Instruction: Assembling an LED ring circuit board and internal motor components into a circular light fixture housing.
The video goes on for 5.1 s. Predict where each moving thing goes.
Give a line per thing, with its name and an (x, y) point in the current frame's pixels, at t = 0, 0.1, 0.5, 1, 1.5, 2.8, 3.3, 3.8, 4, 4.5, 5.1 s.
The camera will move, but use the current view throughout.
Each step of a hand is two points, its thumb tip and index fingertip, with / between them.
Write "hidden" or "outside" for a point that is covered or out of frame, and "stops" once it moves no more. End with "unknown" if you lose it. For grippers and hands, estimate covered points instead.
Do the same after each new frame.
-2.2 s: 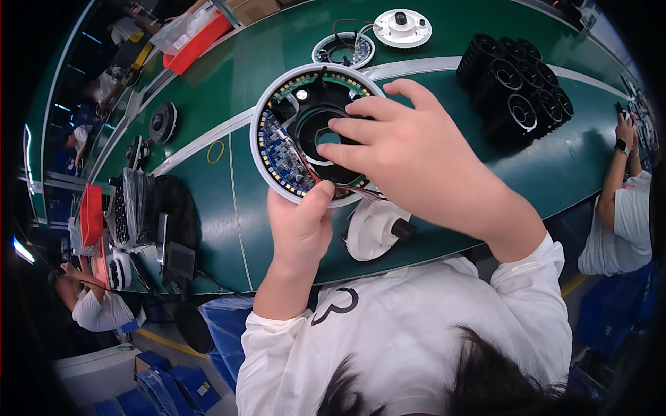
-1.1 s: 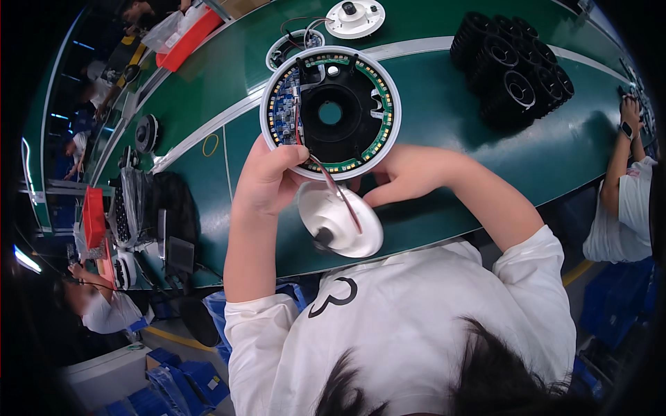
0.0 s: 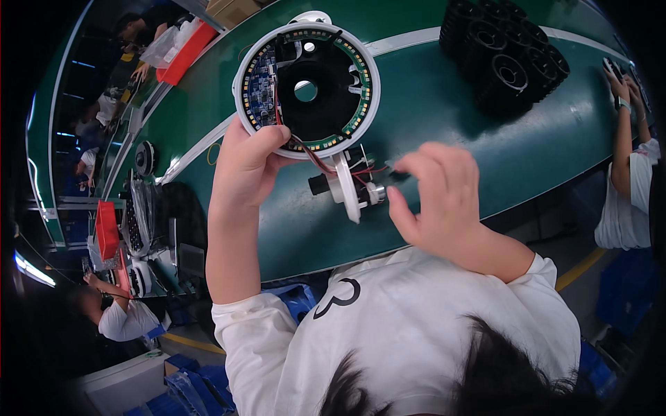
round housing with LED ring: (306, 92) (320, 85) (347, 82) (346, 119) (305, 139) (335, 144) (331, 144) (333, 141) (339, 99) (448, 132) (377, 97)
white round plate with motor: (348, 187) (352, 185) (395, 139) (464, 115) (365, 140) (399, 144) (397, 140) (389, 185) (387, 170) (400, 168) (385, 177)
black plastic ring insert: (306, 90) (312, 88) (325, 90) (342, 121) hidden hidden hidden hidden hidden hidden hidden
left hand: (289, 130)/(296, 93) (295, 126)/(301, 93) (334, 153)/(309, 112) (362, 161)/(342, 133) (385, 176)/(361, 154) (413, 215)/(379, 156) (413, 216)/(374, 150) (361, 192)/(363, 145) (337, 177)/(353, 149) (340, 186)/(364, 152) (328, 185)/(333, 148)
right hand: (397, 194)/(395, 153) (389, 197)/(378, 181) (380, 161)/(350, 166) (434, 148)/(441, 119) (402, 146)/(416, 124) (441, 152)/(440, 89) (440, 154)/(440, 85) (423, 201)/(407, 129) (446, 171)/(413, 109) (386, 165)/(370, 137) (438, 139)/(405, 137)

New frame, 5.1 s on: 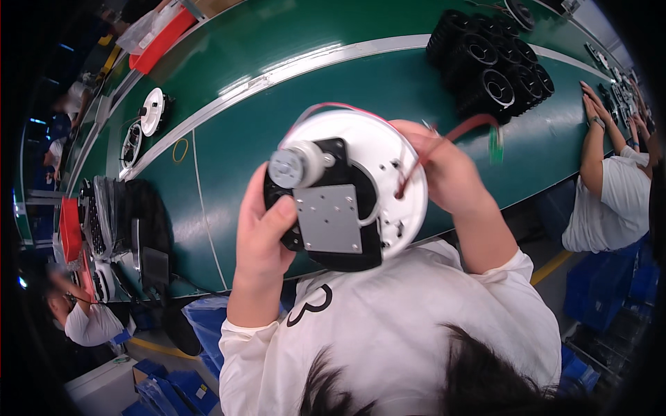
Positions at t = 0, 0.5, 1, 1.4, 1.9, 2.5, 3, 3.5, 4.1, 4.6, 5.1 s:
round housing with LED ring: (349, 113) (307, 110) (209, 167) (165, 79) (151, 103) stops
white round plate with motor: (349, 190) (321, 183) (322, 170) hidden hidden hidden hidden hidden hidden hidden hidden
round housing with LED ring: (131, 146) (131, 146) (131, 146) (131, 146) (131, 146) hidden hidden (340, 96) (405, 127) (322, 99) (273, 134)
white round plate with motor: (153, 111) (153, 111) (153, 111) (153, 111) (128, 136) (105, 117) (102, 59) (414, 133) (456, 198) (437, 221) (397, 193)
left hand: (288, 199)/(296, 156) (268, 210)/(269, 154) (301, 188)/(261, 126) (236, 79)/(235, 59) (131, 149)/(131, 162) (114, 134)/(117, 130) (142, 81)/(154, 70) (369, 138)/(357, 110) (365, 124)/(383, 125) (299, 149)/(268, 86) (261, 192)/(192, 120)
right hand: (408, 154)/(373, 148) (379, 200)/(361, 125) (356, 164)/(344, 132) (364, 164)/(351, 158) (375, 169)/(363, 166) (370, 168)/(358, 166) (343, 144)/(329, 103) (462, 104)/(431, 77) (501, 172)/(459, 133) (477, 198)/(440, 158) (424, 172)/(394, 140)

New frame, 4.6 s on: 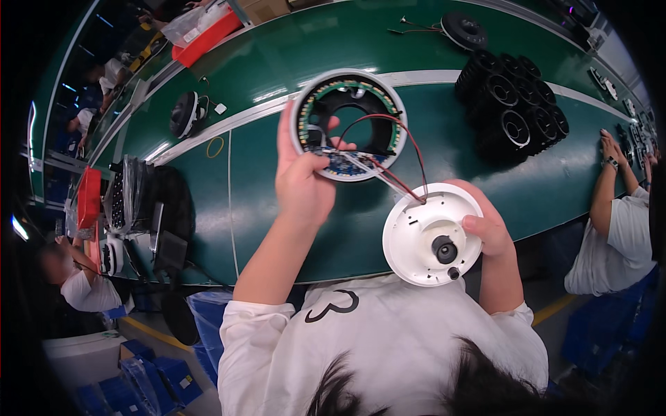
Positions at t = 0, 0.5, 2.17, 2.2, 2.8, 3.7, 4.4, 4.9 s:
round housing with LED ring: (349, 125) (315, 143) (314, 145) (314, 147) (310, 145) (299, 138) (286, 138) (290, 141)
white round plate with motor: (433, 235) (402, 209) (396, 239) (396, 239) (396, 239) (379, 209) (349, 215) (370, 213)
left hand: (324, 163)/(304, 105) (289, 192)/(241, 124) (321, 173)/(298, 160) (321, 174)/(300, 162) (326, 189)/(304, 163) (314, 186)/(284, 150) (294, 178)/(277, 153) (296, 179)/(282, 155)
right hand: (470, 220)/(443, 184) (428, 195)/(405, 166) (354, 206)/(361, 202) (355, 201)/(362, 196) (369, 193)/(357, 184) (387, 144)/(369, 128) (378, 208)/(366, 199) (482, 155)/(487, 140)

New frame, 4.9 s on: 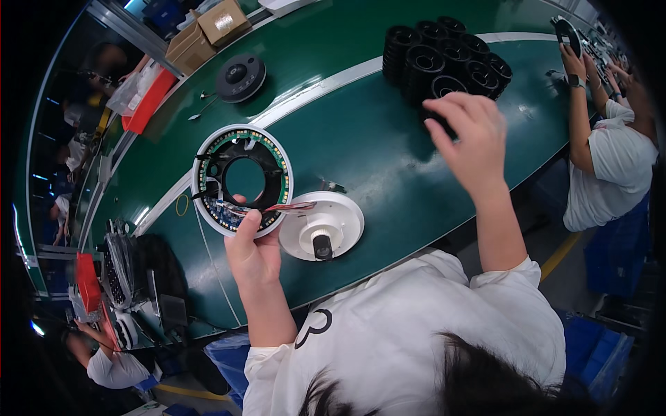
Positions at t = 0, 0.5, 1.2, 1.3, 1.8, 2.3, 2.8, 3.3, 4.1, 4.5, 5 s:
round housing with LED ring: (242, 181) (259, 180) (264, 182) (267, 182) (259, 179) (281, 156) (262, 178) (280, 182) (320, 180) (306, 179) (305, 187)
white round plate with motor: (322, 226) (322, 226) (322, 226) (322, 226) (322, 226) (316, 237) (391, 133) (326, 185) (382, 181) (343, 190) (343, 184)
black plastic ring insert: (448, 89) (450, 91) (256, 182) (259, 182) (253, 180) (276, 154) (260, 178) (283, 179) (316, 180) hidden hidden
left hand: (256, 216)/(238, 196) (276, 216)/(252, 190) (294, 223)/(259, 187) (296, 223)/(260, 187) (281, 217)/(252, 181) (299, 210)/(258, 178) (294, 215)/(268, 188) (331, 207)/(307, 185) (354, 223)/(317, 190) (360, 223)/(312, 192) (367, 247)/(317, 187)
right hand: (432, 132)/(431, 116) (456, 110)/(456, 101) (313, 192)/(310, 190) (316, 194)/(305, 190) (333, 183)/(317, 176) (347, 216)/(328, 234) (381, 163)/(363, 143) (374, 184)/(398, 188) (400, 182)/(398, 141) (385, 207)/(394, 125) (396, 191)/(383, 122)

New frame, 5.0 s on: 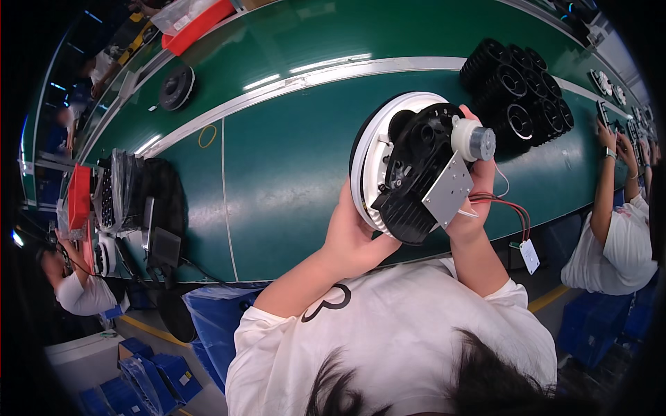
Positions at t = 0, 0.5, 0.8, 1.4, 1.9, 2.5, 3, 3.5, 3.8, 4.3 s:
round housing with LED ring: (367, 156) (366, 157) (370, 156) (407, 136) (478, 189) (458, 162) (387, 146) (374, 165) (259, 34) (268, 39)
white round plate with motor: (416, 166) (417, 167) (414, 166) (397, 200) (415, 199) (404, 208) (378, 198) (394, 196) (282, 37) (282, 44)
left hand: (409, 235)/(381, 160) (405, 239)/(383, 167) (408, 247)/(384, 163) (341, 192)/(365, 169) (368, 214)/(381, 171) (348, 222)/(362, 175) (365, 234)/(336, 161) (371, 228)/(338, 162) (277, 62)/(243, 37) (250, 69)/(234, 51)
right hand: (464, 192)/(461, 122) (446, 185)/(472, 118) (460, 190)/(463, 122) (457, 198)/(425, 130) (427, 166)/(397, 138) (465, 209)/(434, 166) (425, 201)/(412, 166) (444, 176)/(437, 133) (609, 291)/(570, 288) (600, 114)/(636, 228)

